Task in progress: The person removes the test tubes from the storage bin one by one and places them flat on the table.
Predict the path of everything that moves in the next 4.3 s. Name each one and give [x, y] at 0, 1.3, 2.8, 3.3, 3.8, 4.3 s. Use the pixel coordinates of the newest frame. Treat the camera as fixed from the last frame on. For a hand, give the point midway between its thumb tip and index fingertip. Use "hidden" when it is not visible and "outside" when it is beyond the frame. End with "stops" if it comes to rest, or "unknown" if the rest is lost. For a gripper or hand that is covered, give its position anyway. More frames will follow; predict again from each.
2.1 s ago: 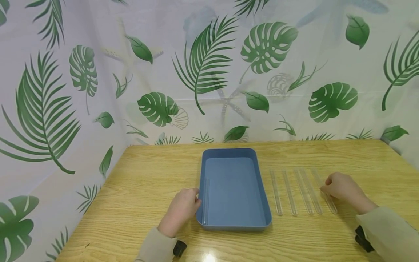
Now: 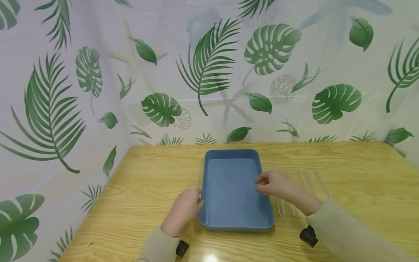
clear glass test tube: [209, 202] [209, 202] [208, 202] [207, 200] [207, 198] [213, 194]
right hand: [258, 182] [225, 191] [215, 192] [214, 192] [215, 190] [220, 185]

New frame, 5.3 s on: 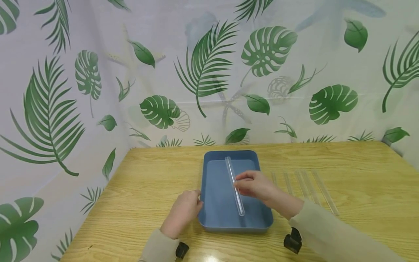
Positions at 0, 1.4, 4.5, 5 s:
clear glass test tube: [235, 186] [310, 187] hidden hidden
right hand: [238, 177] [307, 178] unknown

